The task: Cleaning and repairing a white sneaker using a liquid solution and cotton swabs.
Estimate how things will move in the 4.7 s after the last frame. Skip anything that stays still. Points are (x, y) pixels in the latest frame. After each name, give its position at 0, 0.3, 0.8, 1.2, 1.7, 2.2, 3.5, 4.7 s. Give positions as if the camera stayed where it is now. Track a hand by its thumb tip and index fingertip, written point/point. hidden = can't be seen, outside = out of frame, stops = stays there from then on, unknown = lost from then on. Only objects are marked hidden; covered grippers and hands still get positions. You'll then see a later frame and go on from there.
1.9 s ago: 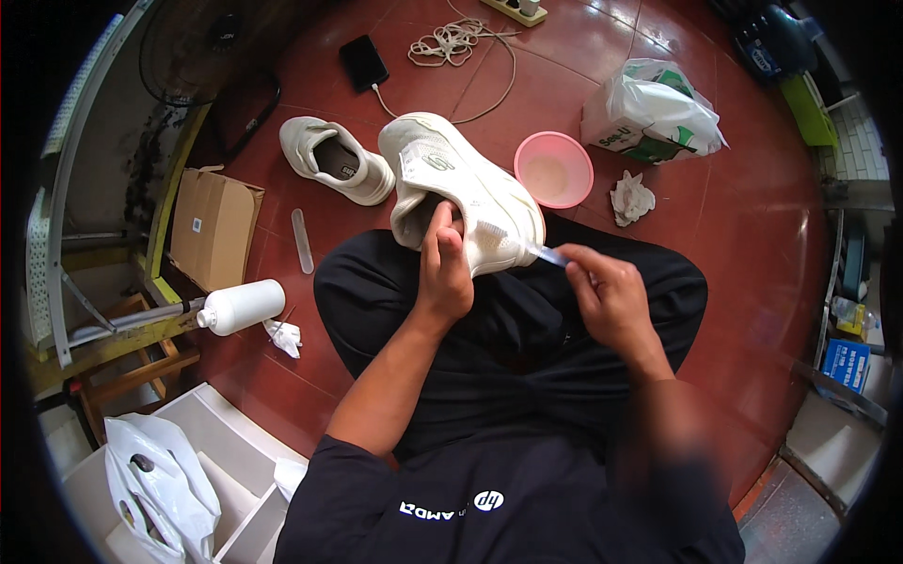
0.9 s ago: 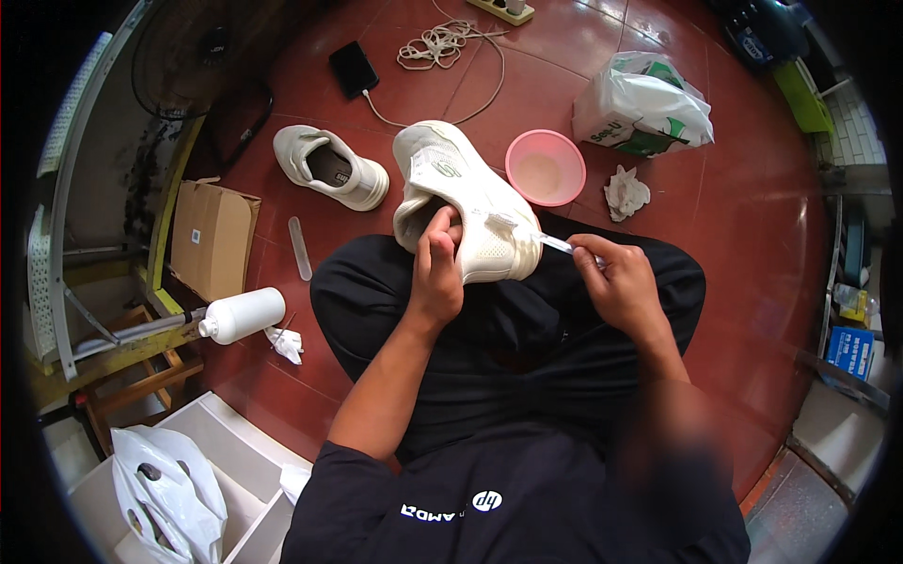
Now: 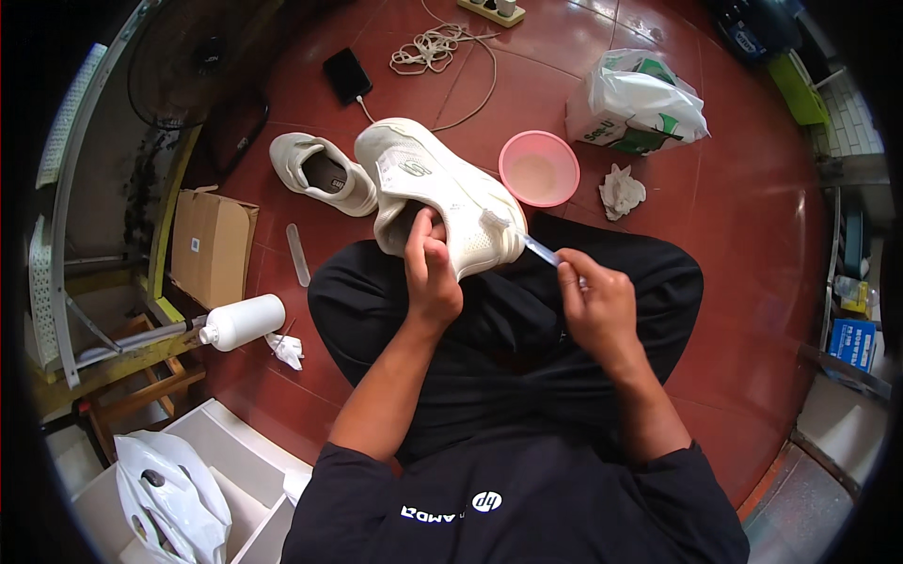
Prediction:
white sneaker: (443, 195) (438, 194) (435, 190) (434, 192) (440, 195) (437, 195) (444, 201) (475, 221)
clear-handled toothbrush: (533, 244) (518, 252) (522, 243) (513, 249) (506, 255) (560, 172) (516, 229) (526, 231)
left hand: (423, 248)/(454, 197) (418, 252)/(450, 197) (421, 252)/(447, 197) (419, 252)/(449, 196) (399, 247)/(446, 191) (378, 213)/(418, 175) (401, 216)/(449, 177) (404, 208)/(486, 199)
right hand: (554, 271)/(552, 263) (546, 272)/(546, 263) (548, 267)/(548, 258) (541, 269)/(540, 262) (534, 273)/(529, 265) (592, 177)/(591, 178) (546, 257)/(527, 230) (556, 231)/(533, 221)

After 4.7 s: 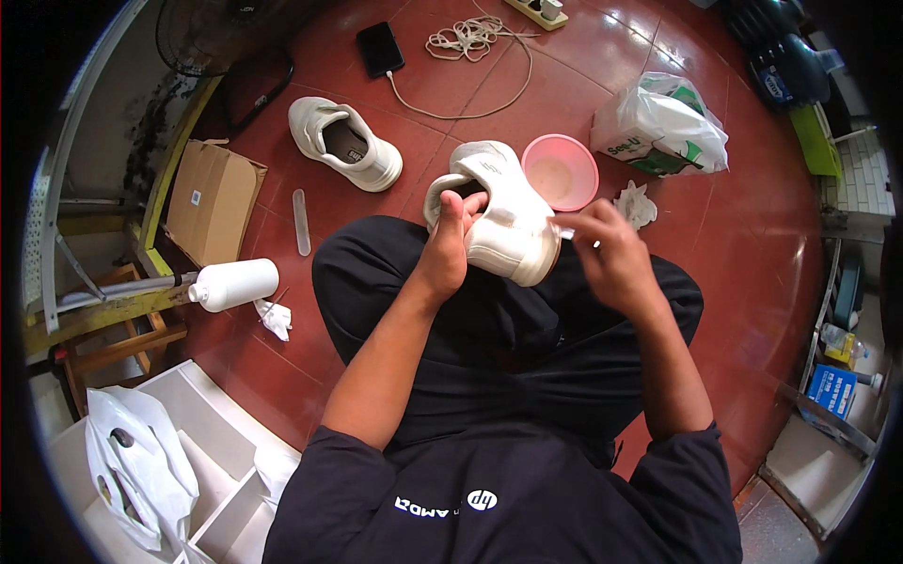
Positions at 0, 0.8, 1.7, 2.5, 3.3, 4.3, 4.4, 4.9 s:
white sneaker: (501, 211) (501, 212) (505, 212) (485, 211) (483, 220) stops
clear-handled toothbrush: (547, 230) (538, 239) (558, 237) (569, 171) (562, 182) (488, 184) (487, 182) (496, 196)
left hand: (437, 186)/(511, 192) (437, 186)/(509, 194) (441, 183)/(508, 194) (414, 197)/(460, 194) (403, 187)/(463, 156) (393, 200)/(460, 158) (388, 200)/(454, 155) (393, 207)/(449, 154)
right hand: (576, 235)/(556, 222) (568, 243)/(545, 230) (595, 245)/(571, 227) (591, 176)/(585, 170) (592, 178)/(586, 176) (507, 174)/(506, 173) (509, 171)/(507, 170) (506, 186)/(500, 185)

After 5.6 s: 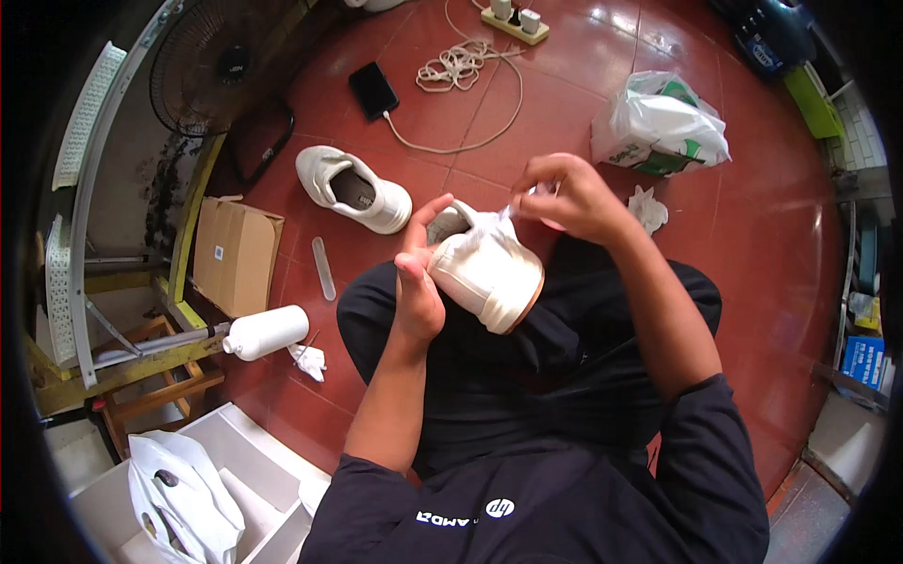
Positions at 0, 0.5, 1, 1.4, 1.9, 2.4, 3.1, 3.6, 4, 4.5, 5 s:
white sneaker: (484, 266) (487, 282) (488, 274) (480, 274) (474, 271) (453, 252) (445, 229) (461, 257) (474, 268) stops
clear-handled toothbrush: (505, 214) (509, 226) (515, 228) (509, 229) (572, 182) (560, 187) (581, 185) (571, 205) (573, 191) (509, 236) (508, 224)
left hand: (394, 266)/(444, 195) (409, 271)/(458, 209) (409, 255)/(458, 203) (397, 249)/(450, 206) (406, 243)/(454, 225) (367, 221)/(422, 209) (362, 195)/(411, 177) (370, 231)/(431, 205) (389, 235)/(449, 206) (394, 239)/(455, 211) (383, 239)/(450, 212)
right hand: (520, 206)/(521, 201) (526, 217)/(524, 207) (528, 222)/(528, 215) (525, 224)/(524, 215) (593, 191)/(595, 190) (581, 192)/(581, 189) (600, 185)/(598, 183) (584, 201)/(584, 200) (596, 198)/(593, 192) (535, 222)/(528, 216) (530, 216)/(524, 207)

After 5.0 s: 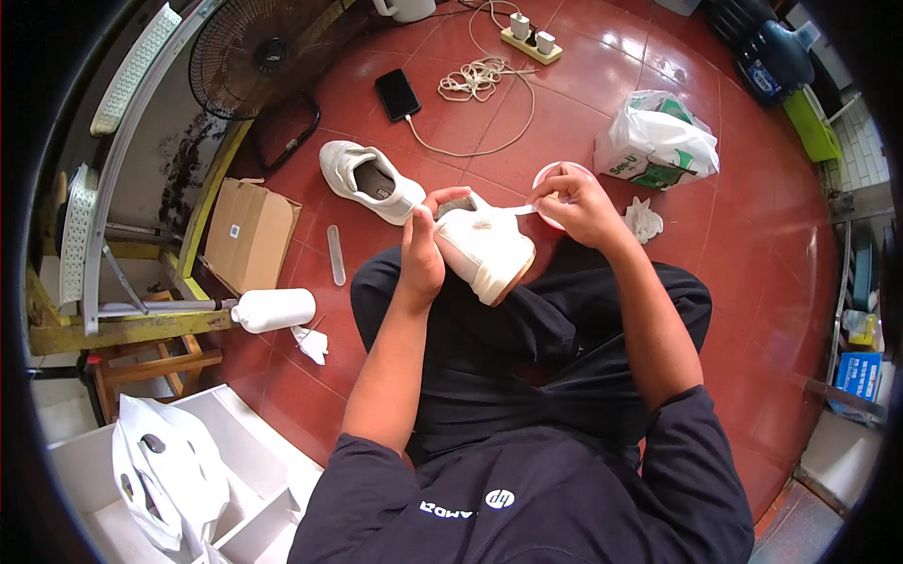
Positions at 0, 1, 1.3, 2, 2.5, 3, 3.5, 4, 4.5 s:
clear-handled toothbrush: (518, 211) (523, 232) (526, 225) (520, 235) (505, 223) (501, 212) (512, 208) (521, 219) (520, 224)
right hand: (538, 205)/(532, 198) (546, 227)/(537, 221) (549, 219)/(542, 211) (538, 231)/(529, 227) (519, 219)/(512, 216) (521, 204)/(516, 193) (532, 199)/(528, 190) (542, 204)/(537, 197) (547, 210)/(539, 204)

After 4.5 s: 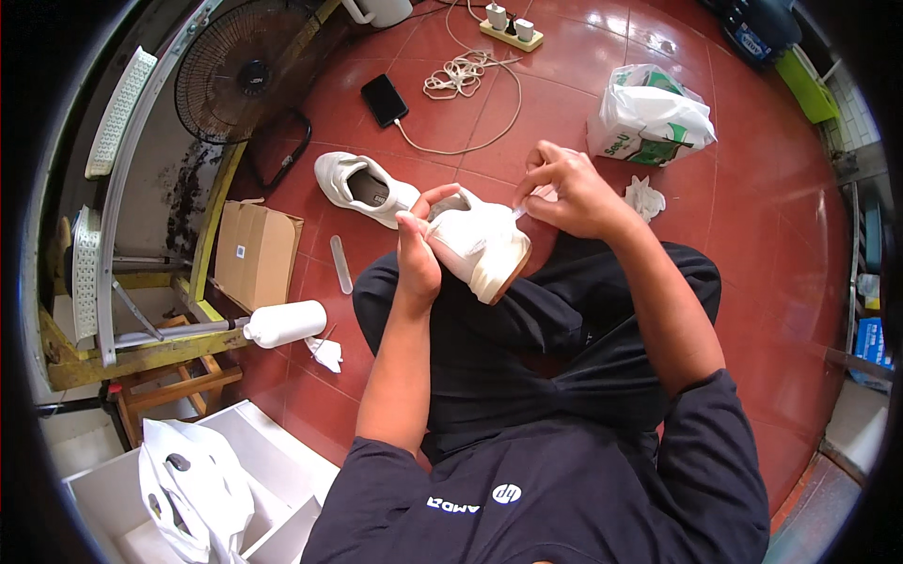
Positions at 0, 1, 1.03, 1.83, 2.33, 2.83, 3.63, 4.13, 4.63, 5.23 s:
clear-handled toothbrush: (512, 216) (488, 217) (496, 211) (536, 251) (511, 262) (499, 269) (524, 266) (523, 278) (499, 266) (509, 257)
left hand: (388, 210)/(457, 187) (384, 218)/(444, 188) (383, 219)/(443, 188) (420, 292)/(435, 245) (410, 291)/(432, 243) (406, 290)/(436, 242) (409, 292)/(440, 245) (400, 284)/(441, 242) (394, 271)/(447, 244) (387, 272)/(445, 247)
right hand: (538, 198)/(529, 192) (508, 203)/(500, 205) (508, 205)/(500, 206) (563, 260)/(560, 253) (538, 280)/(536, 271) (530, 283)/(530, 275) (553, 280)/(551, 268) (545, 271)/(538, 263) (517, 248)/(505, 245) (524, 242)/(515, 240)

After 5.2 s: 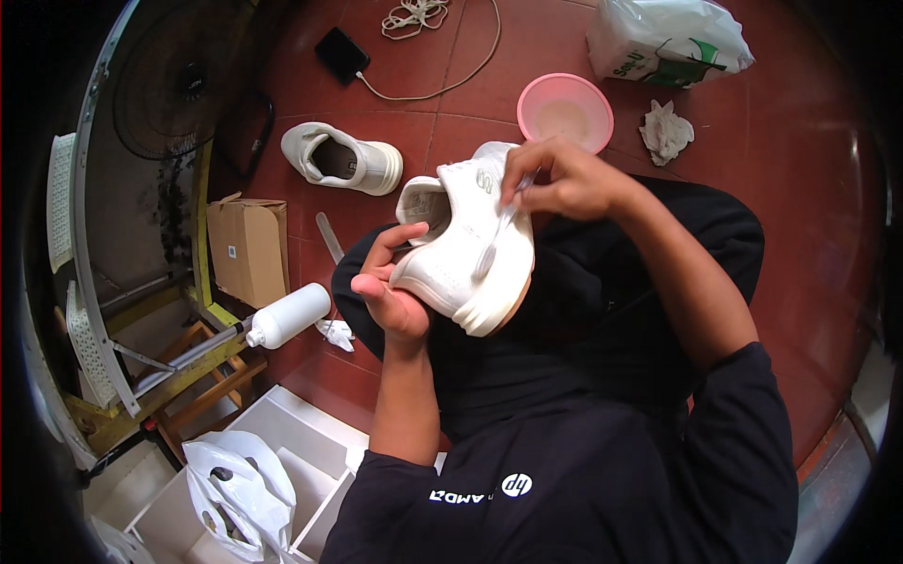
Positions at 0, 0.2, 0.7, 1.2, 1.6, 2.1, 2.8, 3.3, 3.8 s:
clear-handled toothbrush: (502, 226) (509, 222) (587, 103) (587, 98) (540, 201) (513, 214) (503, 235) (515, 221) (501, 210)
right hand: (519, 205)/(509, 203) (527, 201)/(513, 199) (612, 100)/(606, 95) (609, 99)/(605, 95) (565, 185)/(557, 185) (531, 198)/(520, 193) (523, 220)/(509, 214) (535, 200)/(526, 199) (524, 187)/(513, 183)

